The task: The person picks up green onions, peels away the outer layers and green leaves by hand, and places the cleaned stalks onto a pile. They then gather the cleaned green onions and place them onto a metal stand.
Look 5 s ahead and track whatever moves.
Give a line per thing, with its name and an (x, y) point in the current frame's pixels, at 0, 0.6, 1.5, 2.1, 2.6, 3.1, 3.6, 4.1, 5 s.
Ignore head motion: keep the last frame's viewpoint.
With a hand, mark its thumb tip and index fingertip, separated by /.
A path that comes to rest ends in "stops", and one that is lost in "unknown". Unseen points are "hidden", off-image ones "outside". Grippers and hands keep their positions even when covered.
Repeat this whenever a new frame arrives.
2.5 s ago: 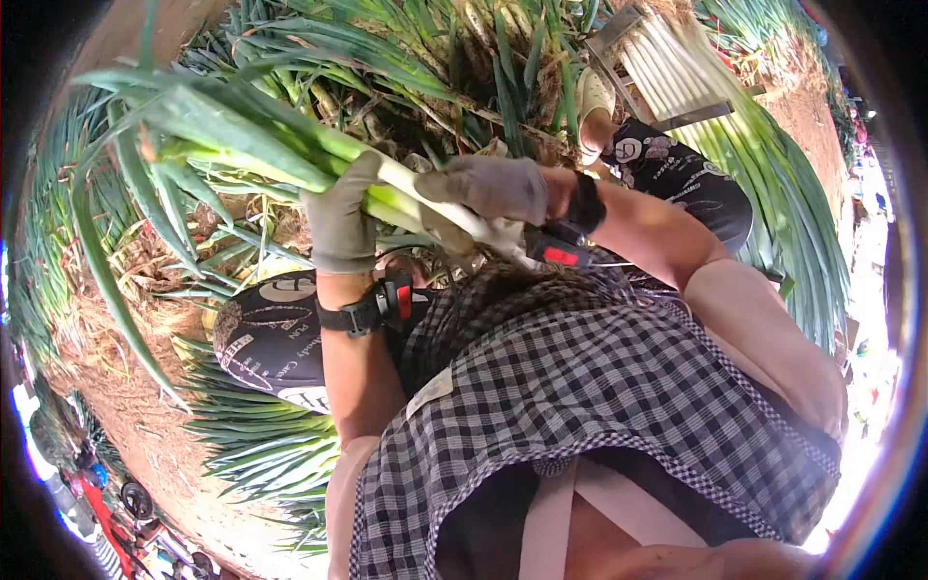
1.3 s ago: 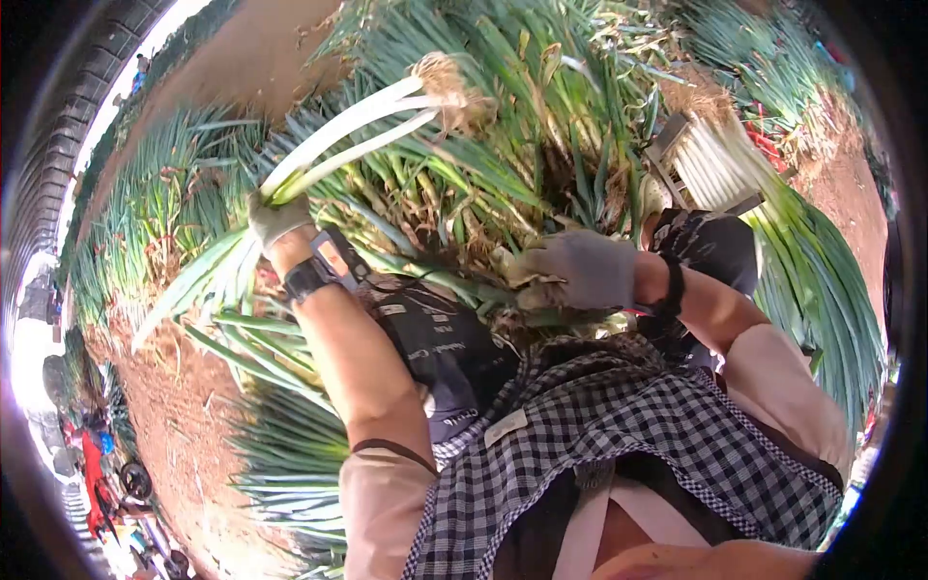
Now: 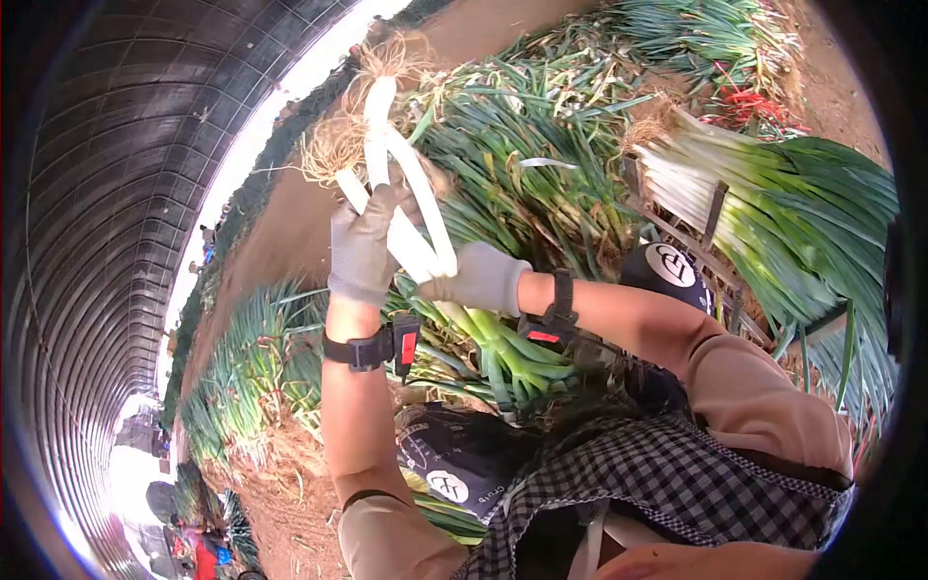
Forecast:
bunch of peeled green onions: (452, 290) (446, 290) (473, 319) (557, 330) (507, 41) (681, 6) (782, 98) (771, 110) (730, 177)
left hand: (388, 190)/(396, 179) (304, 193)/(300, 185) (360, 239)/(347, 201) (451, 190)/(434, 168) (163, 108)/(163, 76) (649, 136)/(651, 124) (671, 137)/(673, 116) (673, 142)/(672, 126) (658, 164)/(651, 166)
right hand: (422, 293)/(438, 280) (428, 262)/(452, 250) (441, 324)/(422, 312) (527, 373)/(531, 291) (546, 90)/(535, 57) unknown

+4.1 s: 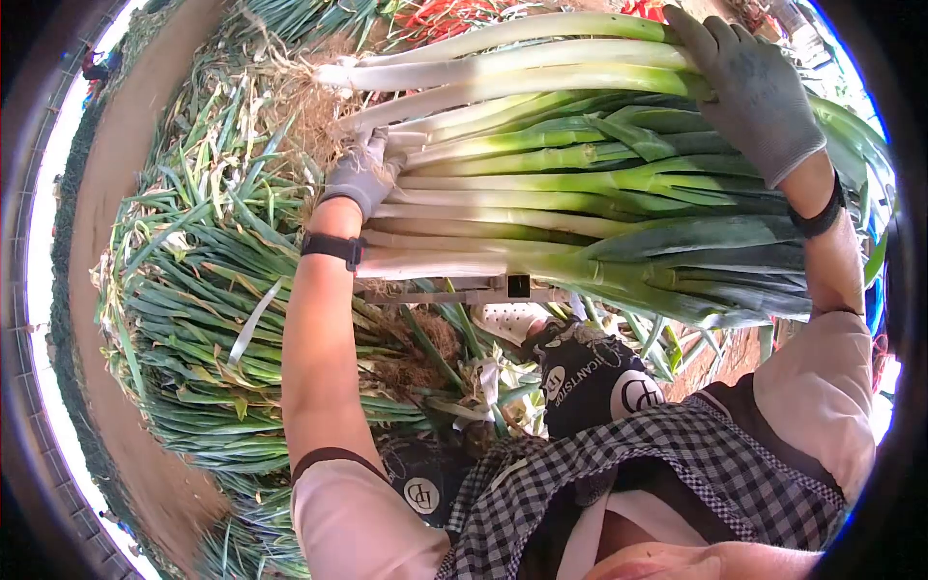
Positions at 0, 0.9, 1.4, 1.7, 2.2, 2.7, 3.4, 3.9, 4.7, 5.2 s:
bunch of peeled green onions: (645, 61) (560, 199) (564, 204) (568, 199) (586, 207) (580, 199) (597, 214) (526, 214) hidden hidden
leafy unpeeled green onion: hidden hidden hidden hidden hidden hidden hidden hidden (407, 558) (372, 484)
left hand: (398, 160)/(381, 129) (411, 237)/(399, 245) (422, 221)/(404, 205) (431, 217)/(420, 196) (430, 219)/(430, 197) (441, 213)/(437, 193) (464, 213)/(446, 207) (424, 226)/(411, 211) outside/(366, 571) outside/(391, 578)
right hand: (699, 85)/(690, 28) (621, 215)/(587, 155) (617, 214)/(588, 168) (618, 220)/(595, 171) (679, 231)/(687, 187) (658, 213)/(665, 165) (746, 238)/(738, 174) (757, 226)/(765, 183) (501, 524)/(480, 500) (428, 462)/(430, 449)

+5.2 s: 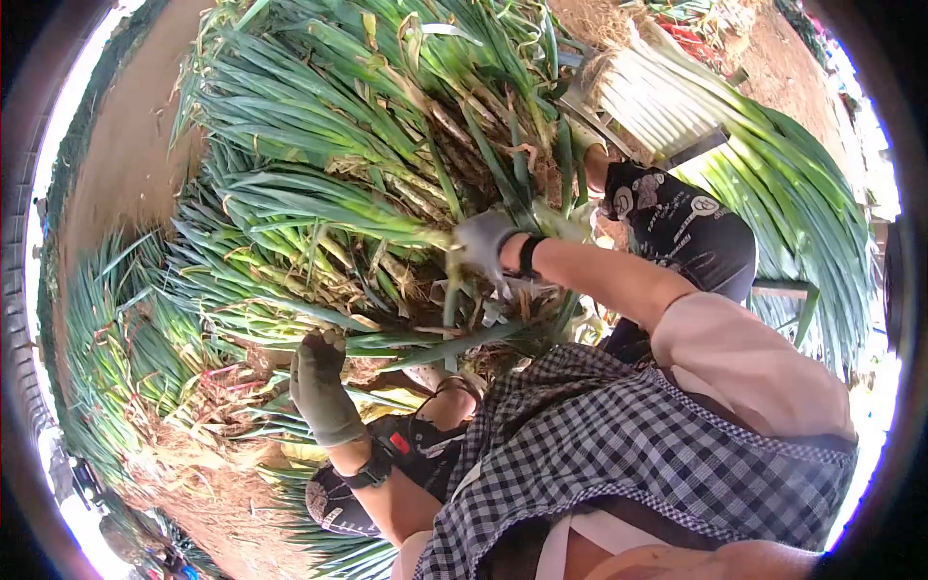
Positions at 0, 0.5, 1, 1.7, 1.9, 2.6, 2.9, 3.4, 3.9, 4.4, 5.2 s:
thick green onion with broad leaves: hidden (410, 92) (400, 92) (403, 271) (419, 319) (448, 339) (416, 359) (434, 332) (437, 330) (428, 329) (364, 328)
leafy unpeeled green onion: (392, 228) (382, 162) (372, 169) stops
left hand: (304, 348)/(314, 333) (312, 334)/(326, 323) (319, 320)/(333, 313) (376, 308)/(393, 300) (411, 315)/(424, 311) (328, 383)/(350, 373) (402, 334)/(396, 308) (440, 318)/(429, 300) (443, 319)/(436, 303) (423, 324)/(432, 322) (353, 326)/(350, 325)
right hand: (459, 255)/(467, 249) (421, 187)/(429, 179) (443, 152)/(457, 136) (474, 354)/(486, 317) (499, 380)/(493, 344) (531, 372)/(519, 336) (525, 375)/(527, 352) (500, 352)/(498, 317) (603, 321)/(626, 271) (540, 388)/(528, 354) (472, 369)/(466, 342)

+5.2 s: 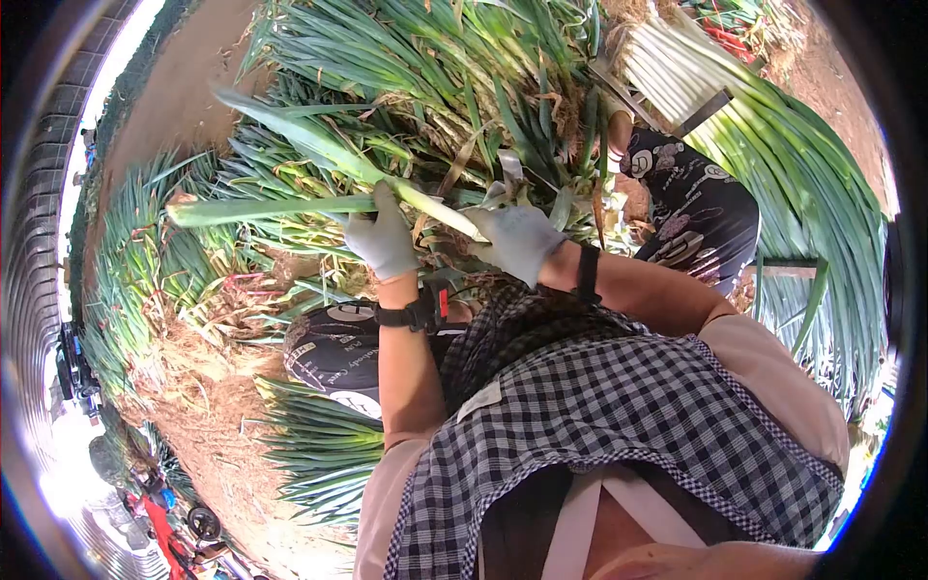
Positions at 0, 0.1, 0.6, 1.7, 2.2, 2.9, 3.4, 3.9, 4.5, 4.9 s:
thick green onion with broad leaves: (389, 184) (378, 185) (348, 142) (297, 178) (187, 200) (199, 202) (202, 282) (250, 252) (267, 227) (267, 235)
leafy unpeeled green onion: hidden hidden hidden hidden hidden hidden hidden (409, 116) (396, 111) (364, 158)
left hand: (380, 184)/(378, 192) (381, 191)/(385, 201) (388, 258)/(411, 255) (418, 220)/(421, 215) (150, 176)/(176, 174) (154, 199)/(174, 202) (166, 277)/(179, 277) (234, 232)/(236, 209) (249, 207)/(264, 194) (248, 217)/(265, 199)
right hand: (477, 245)/(474, 218) (480, 243)/(473, 214) (446, 201)/(437, 168) (482, 229)/(467, 189) (485, 256)/(484, 236) (359, 269)/(302, 206) (559, 264)/(557, 252) (472, 141)/(472, 131) (432, 156)/(438, 151) (404, 163)/(419, 153)

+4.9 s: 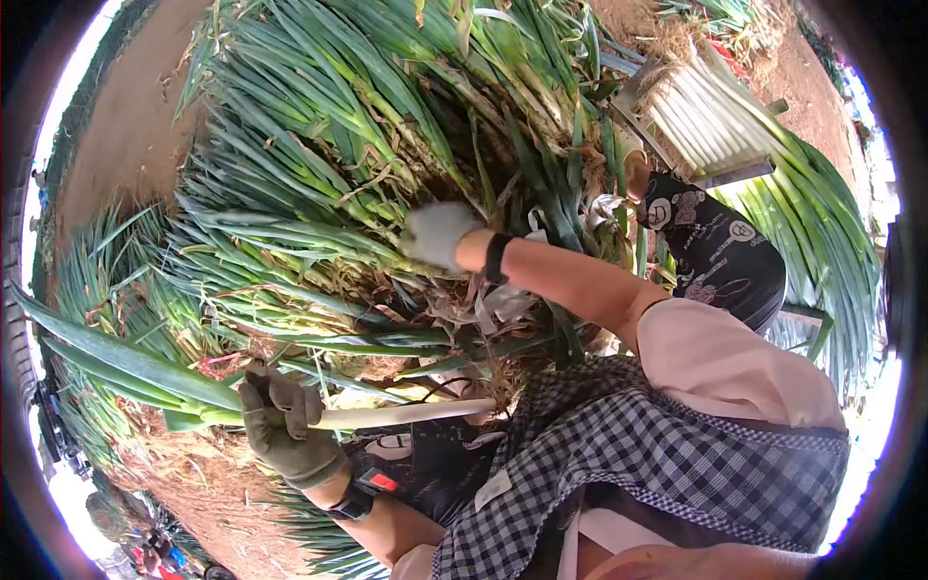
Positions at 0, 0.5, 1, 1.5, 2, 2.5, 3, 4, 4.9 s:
thick green onion with broad leaves: (276, 418) (276, 408) (267, 390) (283, 387) (269, 394) (330, 312) (405, 412) outside (393, 479)
slender green onion with forked leaves: hidden hidden (398, 86) (369, 98) (346, 167) (351, 263) (437, 374) (398, 510) (480, 376)
leafy unpeeled green onion: (362, 246) (360, 174) (352, 251) (352, 251) hidden hidden hidden hidden hidden
left hand: (237, 393)/(255, 364) (244, 383)/(260, 350) (260, 363)/(279, 331) (281, 361)/(290, 334) (260, 348)/(269, 333) (328, 259)/(344, 242) (446, 378)/(414, 355) outside/(368, 534) (471, 425)/(365, 359)
right hand: (411, 241)/(426, 223) (399, 234)/(414, 225) (431, 162)/(445, 145) (459, 167)/(458, 152) (439, 253)/(452, 228) (512, 347)/(508, 313) (509, 295)/(507, 283) (563, 463)/(560, 417) (640, 436)/(611, 434)

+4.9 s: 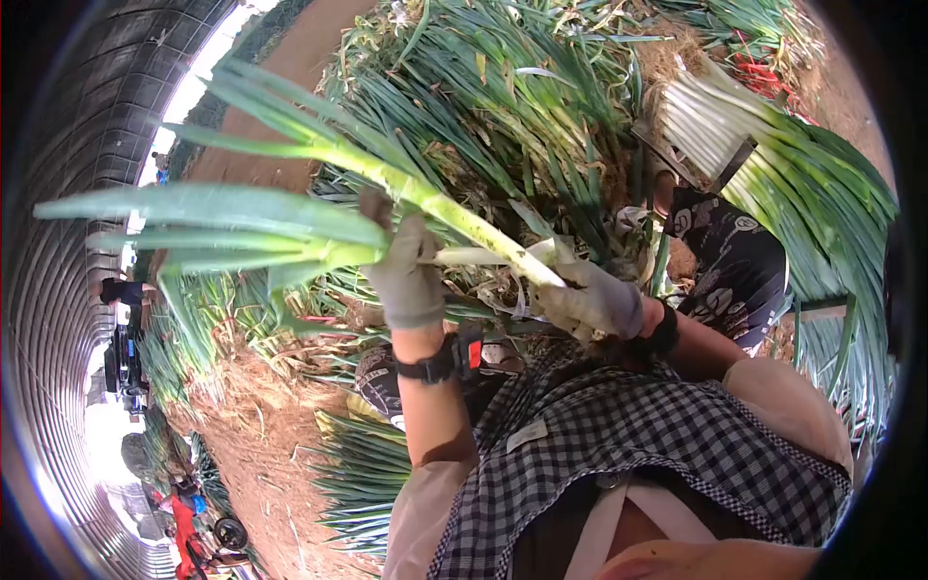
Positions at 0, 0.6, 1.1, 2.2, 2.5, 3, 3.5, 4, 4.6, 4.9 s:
thick green onion with broad leaves: (380, 254) (419, 301) (325, 239) (350, 240) (345, 238) (320, 246) (312, 249) (321, 253) (353, 229) (356, 227)
slender green onion with forked leaves: (413, 191) (421, 128) (377, 232) (388, 234) (376, 228) (346, 231) (341, 230) (342, 231) (374, 210) (379, 212)
left hand: (414, 222)/(384, 195) (429, 265)/(437, 261) (331, 209)/(334, 209) (366, 213)/(361, 207) (361, 209)/(361, 211) (326, 215)/(327, 217) (317, 220)/(316, 217) (326, 225)/(335, 204) (364, 196)/(373, 190) (361, 198)/(370, 183)
right hand: (543, 294)/(532, 302) (553, 244)/(548, 261) (523, 328)/(507, 312) (393, 237)/(404, 210) (431, 251)/(436, 235) (536, 311)/(527, 287) (544, 243)/(551, 204) (479, 312)/(465, 289) (389, 225)/(401, 200) (382, 213)/(388, 198)

